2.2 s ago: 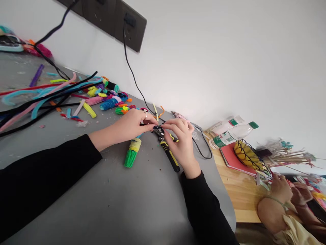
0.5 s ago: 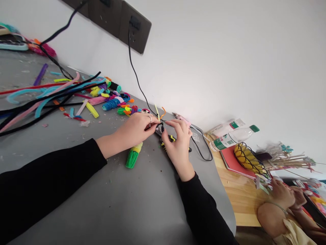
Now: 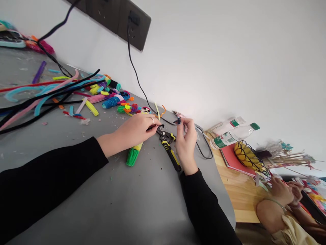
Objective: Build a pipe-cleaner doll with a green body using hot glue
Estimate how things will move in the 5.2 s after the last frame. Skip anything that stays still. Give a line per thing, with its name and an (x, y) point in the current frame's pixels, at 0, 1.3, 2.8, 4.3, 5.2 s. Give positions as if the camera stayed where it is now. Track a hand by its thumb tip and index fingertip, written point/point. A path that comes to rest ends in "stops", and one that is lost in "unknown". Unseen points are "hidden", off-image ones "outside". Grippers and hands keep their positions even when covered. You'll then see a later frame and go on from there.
yellow and black wire cutters: (168, 144) (178, 124) (166, 127) (166, 128) (167, 129)
short black pipe cleaner: (159, 126) (159, 115) (148, 100) (152, 106) (150, 107)
left hand: (156, 125)/(161, 127) (155, 116)/(159, 116) (142, 101)/(147, 99) (146, 104)/(152, 106) (146, 107)/(149, 109)
right hand: (181, 122)/(177, 125) (175, 135)/(183, 119) (162, 139)/(166, 127) (165, 137)/(164, 128) (166, 138)/(168, 134)

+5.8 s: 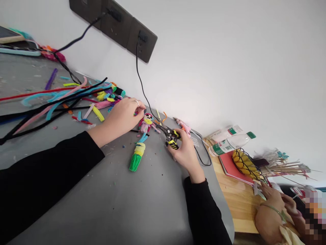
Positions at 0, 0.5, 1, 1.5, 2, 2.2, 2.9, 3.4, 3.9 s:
yellow and black wire cutters: (170, 136) (170, 142) (168, 148) stops
pink hot glue gun: (184, 127) (184, 127) (184, 127) (186, 125) (189, 119) (189, 116) (193, 120) (189, 124) (182, 129)
green and yellow pipe-cleaner doll: (137, 157) (137, 157) (137, 157) (137, 157) (137, 157) (137, 157) (141, 153) (144, 150) (146, 146)
left hand: (142, 111)/(143, 112) (143, 121)/(144, 122) (148, 118)/(151, 115) (149, 119)/(152, 118) (147, 121)/(150, 119) (143, 124)/(145, 124) unknown
right hand: (170, 146)/(171, 133) (168, 149)/(170, 137) (188, 130)/(191, 132) (184, 130)/(189, 131) (185, 128)/(192, 128) (183, 128)/(190, 124) (184, 125)/(192, 128) (179, 128)/(187, 122) (177, 133)/(179, 129)

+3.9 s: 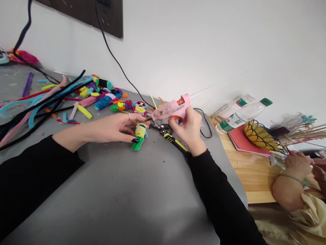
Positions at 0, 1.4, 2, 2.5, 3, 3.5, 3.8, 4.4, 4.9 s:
pink hot glue gun: (172, 110) (163, 115) (163, 114) (163, 115) (164, 115) (164, 114) (164, 114) (167, 118) (165, 117)
right hand: (173, 116)/(175, 112) (169, 120)/(168, 112) (168, 119)/(168, 111) (169, 118)/(168, 111) (169, 119)/(168, 110) (169, 118)/(168, 111) (169, 118)/(169, 112) (172, 116)/(173, 117) (172, 119)/(171, 117)

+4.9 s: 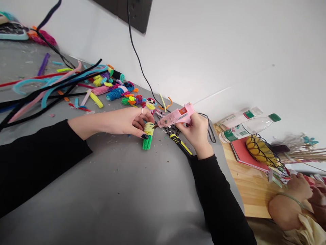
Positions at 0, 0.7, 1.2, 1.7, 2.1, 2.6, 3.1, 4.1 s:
pink hot glue gun: (177, 117) (177, 116) (176, 116) (177, 115) (177, 116) (178, 118) (190, 112) (189, 116)
green and yellow pipe-cleaner doll: (148, 136) (148, 136) (148, 136) (148, 136) (148, 136) (148, 136) (149, 136) (147, 144)
left hand: (150, 139)/(153, 125) (150, 139)/(153, 125) (151, 139)/(153, 125) (150, 139)/(153, 125) (150, 139)/(153, 125) (150, 140)/(151, 125) (150, 139)/(152, 126) (148, 146)/(152, 133)
right hand: (181, 120)/(180, 118) (179, 119)/(179, 115) (178, 119)/(179, 115) (179, 119)/(179, 114) (179, 119)/(179, 114) (181, 119)/(184, 120) (187, 117)/(194, 117) (193, 123)/(191, 123)

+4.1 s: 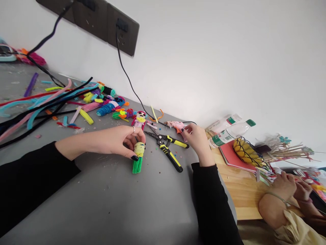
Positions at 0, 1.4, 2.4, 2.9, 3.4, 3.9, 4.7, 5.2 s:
right hand: (182, 132)/(181, 132) (159, 123)/(155, 124) (151, 144)/(149, 144) (151, 147)/(148, 147) (152, 146)/(148, 147) (153, 145)/(150, 147) (148, 148)/(147, 151) (150, 146)/(147, 149)

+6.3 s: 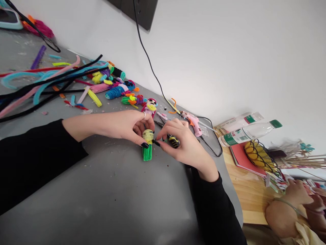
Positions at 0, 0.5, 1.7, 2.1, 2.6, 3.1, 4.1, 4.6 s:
right hand: (160, 142)/(158, 143) (162, 139)/(158, 142) (160, 137)/(158, 139) (160, 135)/(157, 138) (162, 134)/(159, 137) (159, 135)/(157, 138) (182, 120)/(179, 115) (171, 107)/(166, 110)

